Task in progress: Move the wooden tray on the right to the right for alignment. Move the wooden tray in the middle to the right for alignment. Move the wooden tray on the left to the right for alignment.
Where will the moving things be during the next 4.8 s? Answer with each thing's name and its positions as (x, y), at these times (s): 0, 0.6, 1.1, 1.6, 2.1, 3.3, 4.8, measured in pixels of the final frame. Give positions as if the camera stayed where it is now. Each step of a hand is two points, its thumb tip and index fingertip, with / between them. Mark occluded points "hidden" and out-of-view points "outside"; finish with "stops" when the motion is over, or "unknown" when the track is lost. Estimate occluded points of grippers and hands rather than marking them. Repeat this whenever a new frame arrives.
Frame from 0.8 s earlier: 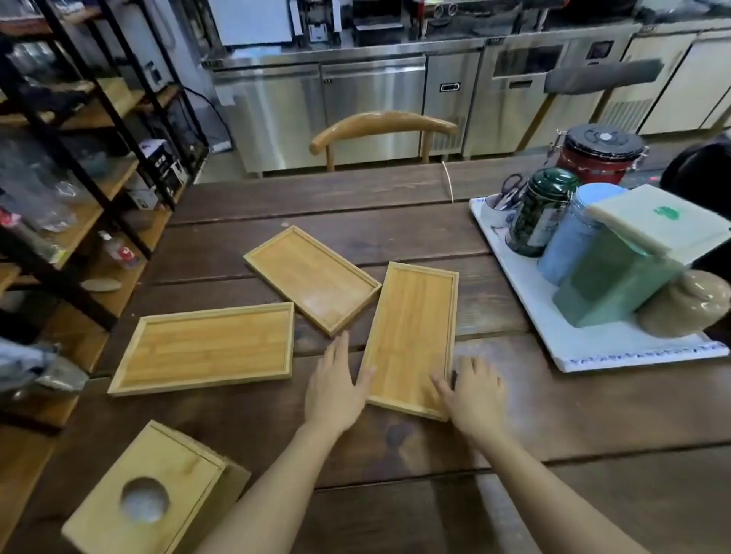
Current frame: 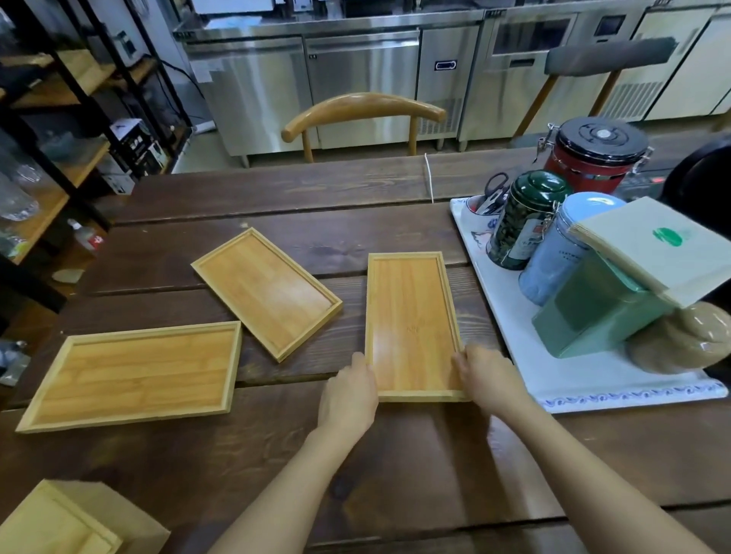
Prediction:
rectangular wooden tray: (411, 326) (440, 308) (437, 303) (437, 303) (437, 303) hidden hidden
rectangular wooden tray: (266, 291) (266, 291) (266, 291) (271, 293) (335, 266) (441, 309) (465, 303)
left hand: (367, 364)/(363, 367) (408, 349)/(397, 354) (260, 342)/(239, 354) (268, 336)/(269, 353) (315, 314)/(316, 331) (413, 327)/(393, 307) (62, 376)/(30, 373)
right hand: (461, 358)/(464, 369) (492, 335)/(491, 340) (342, 296)/(349, 299) (322, 294)/(336, 299) (392, 289)/(401, 302) (489, 319)/(496, 328) (218, 347)/(234, 329)

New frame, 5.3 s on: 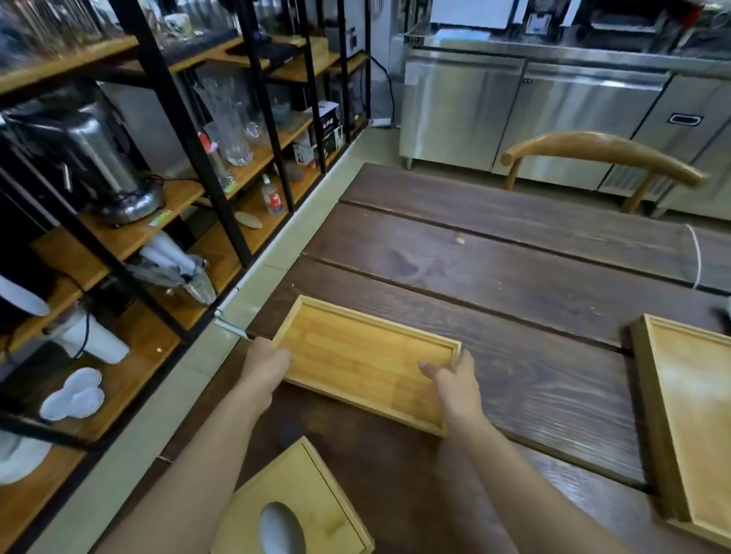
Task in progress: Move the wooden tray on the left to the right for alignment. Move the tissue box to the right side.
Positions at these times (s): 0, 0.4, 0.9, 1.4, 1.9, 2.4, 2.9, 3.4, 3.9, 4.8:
rectangular wooden tray: (365, 362) (390, 344) (631, 345) outside outside outside outside outside outside hidden
wooden tissue box: (291, 511) (291, 511) (291, 511) (291, 511) (291, 511) (291, 511) (291, 511) (291, 511) (291, 511) (299, 532)
left hand: (285, 354)/(274, 344) (301, 298)/(305, 294) (612, 350)/(595, 339) (712, 444)/(665, 398) (693, 451)/(666, 396) (709, 454)/(661, 397) (710, 455)/(661, 400) (700, 456)/(662, 400) (697, 449)/(654, 405) (240, 503)/(217, 463)
right hand: (421, 360)/(454, 344) (477, 347)/(498, 333) (713, 403)/(678, 409) outside outside outside outside outside outside (326, 476)/(352, 418)

